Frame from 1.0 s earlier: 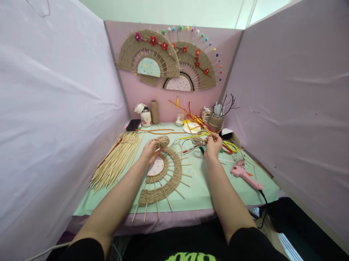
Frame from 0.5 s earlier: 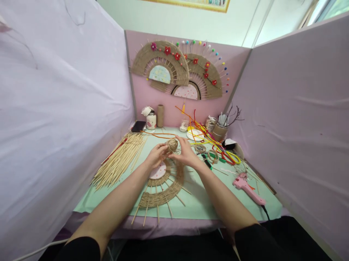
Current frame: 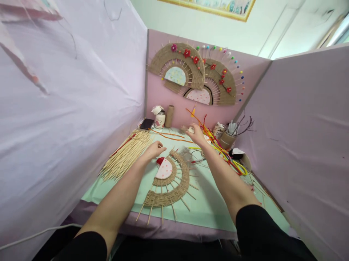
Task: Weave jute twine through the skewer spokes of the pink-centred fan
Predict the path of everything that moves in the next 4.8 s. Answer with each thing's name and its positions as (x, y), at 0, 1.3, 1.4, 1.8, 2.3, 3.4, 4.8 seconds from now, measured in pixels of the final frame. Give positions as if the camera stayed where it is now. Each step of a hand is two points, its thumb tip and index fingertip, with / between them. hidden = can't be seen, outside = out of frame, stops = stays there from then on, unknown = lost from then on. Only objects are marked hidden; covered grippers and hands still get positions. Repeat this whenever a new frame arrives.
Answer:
pink-centred woven fan with bare skewer spokes: (172, 178) (188, 178) (187, 178) (177, 166) (176, 173) (179, 162) (181, 169)
loose strand of jute twine: (188, 154) (198, 152) (198, 152) (205, 149) (206, 152) (201, 156) (205, 154)
left hand: (167, 149)/(164, 147) (183, 164)/(180, 154) (183, 163)/(180, 155) (178, 152)/(177, 152) (179, 157)/(179, 157) (173, 146)/(172, 147) (180, 151)/(180, 151)

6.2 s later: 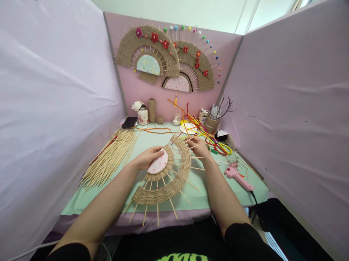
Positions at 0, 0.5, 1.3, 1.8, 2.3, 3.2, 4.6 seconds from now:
pink-centred woven fan with bare skewer spokes: (167, 170) (166, 175) (168, 182) (169, 181) (172, 182) (173, 180) (172, 175)
left hand: (166, 152)/(167, 151) (166, 156)/(168, 155) (170, 162)/(170, 161) (170, 161)/(172, 158) (172, 163)/(174, 160) (172, 160)/(173, 158) (170, 154)/(168, 153)
right hand: (186, 140)/(186, 139) (188, 139)/(188, 137) (194, 138)/(194, 136) (192, 138)/(192, 136) (187, 142)/(186, 140) (193, 138)/(192, 135) (192, 138)/(193, 141)

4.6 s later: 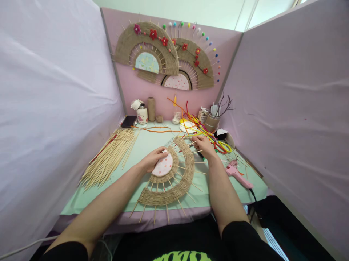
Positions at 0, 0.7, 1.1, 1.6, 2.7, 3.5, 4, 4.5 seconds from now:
pink-centred woven fan with bare skewer spokes: (172, 173) (172, 167) (172, 166) (170, 162) (168, 155) (163, 148) (161, 147) (164, 143)
left hand: (170, 153)/(168, 152) (165, 148)/(164, 147) (164, 147)/(163, 146) (162, 145)/(160, 145) (156, 141)/(153, 142) (149, 138)/(146, 140) (146, 137)/(144, 139) (151, 138)/(148, 138)
right hand: (192, 136)/(193, 140) (198, 132)/(188, 138) (200, 131)/(187, 140) (199, 131)/(192, 139) (196, 133)/(185, 140) (193, 133)/(190, 139) (190, 137)/(184, 142) (186, 139)/(186, 145)

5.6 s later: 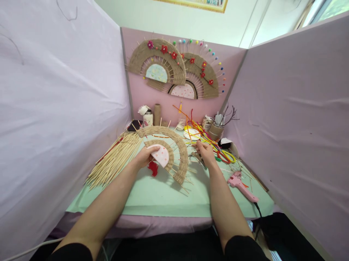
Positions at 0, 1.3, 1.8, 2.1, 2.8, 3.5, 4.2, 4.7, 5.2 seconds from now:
pink-centred woven fan with bare skewer spokes: (166, 147) (155, 133) (161, 136) (164, 140) (159, 136) (157, 134) (155, 133) (153, 132) (150, 131)
left hand: (160, 148)/(160, 147) (144, 136)/(147, 137) (150, 139)/(153, 139) (155, 143)/(158, 143) (151, 140)/(152, 138) (150, 139)/(151, 138) (148, 138)/(149, 136) (148, 138)/(147, 137) (145, 136)/(145, 135)
right hand: (198, 140)/(193, 146) (208, 140)/(205, 141) (186, 158)/(185, 144) (190, 150)/(185, 140) (193, 145)/(189, 145) (200, 140)/(191, 143) (198, 141)/(185, 146) (197, 142)/(190, 146) (186, 149)/(185, 151)

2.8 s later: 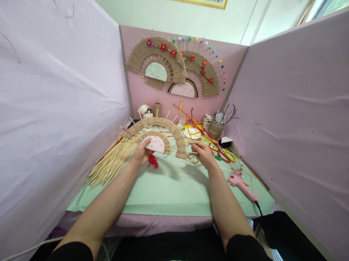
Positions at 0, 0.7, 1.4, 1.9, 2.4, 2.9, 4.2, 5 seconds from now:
pink-centred woven fan with bare skewer spokes: (159, 136) (157, 133) (155, 132) (153, 131) (150, 130) (156, 133) (157, 136) (156, 138)
left hand: (151, 139)/(152, 138) (150, 138)/(150, 137) (148, 137)/(148, 136) (148, 137)/(147, 136) (144, 135)/(145, 134) (148, 137)/(149, 136) (150, 139)/(151, 138) (149, 139)/(150, 138)
right hand: (193, 144)/(189, 144) (200, 139)/(191, 142) (198, 140)/(185, 145) (197, 141)/(190, 145) (186, 148)/(185, 150) (185, 148)/(184, 150) (184, 151)/(184, 154) (188, 146)/(188, 149)

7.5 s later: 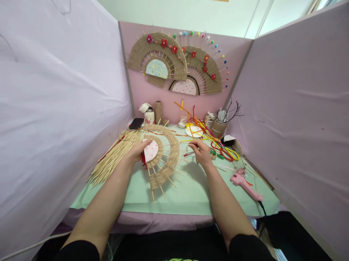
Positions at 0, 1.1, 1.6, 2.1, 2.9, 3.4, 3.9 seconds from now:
pink-centred woven fan with bare skewer spokes: (161, 154) (163, 162) (164, 166) (148, 154) (149, 158) (148, 156) (145, 155)
loose strand of jute twine: (189, 151) (190, 149) (189, 149) (165, 146) (169, 155) (170, 149) (169, 152)
left hand: (154, 140)/(153, 144) (159, 146)/(156, 151) (161, 148)/(159, 153) (144, 135)/(153, 141) (151, 140)/(159, 142) (152, 139)/(160, 139) (144, 137)/(154, 134)
right hand: (190, 144)/(189, 145) (193, 142)/(192, 142) (189, 144)/(187, 145) (177, 159)/(176, 157) (175, 149)/(172, 144) (177, 148)/(173, 151) (193, 144)/(192, 144)

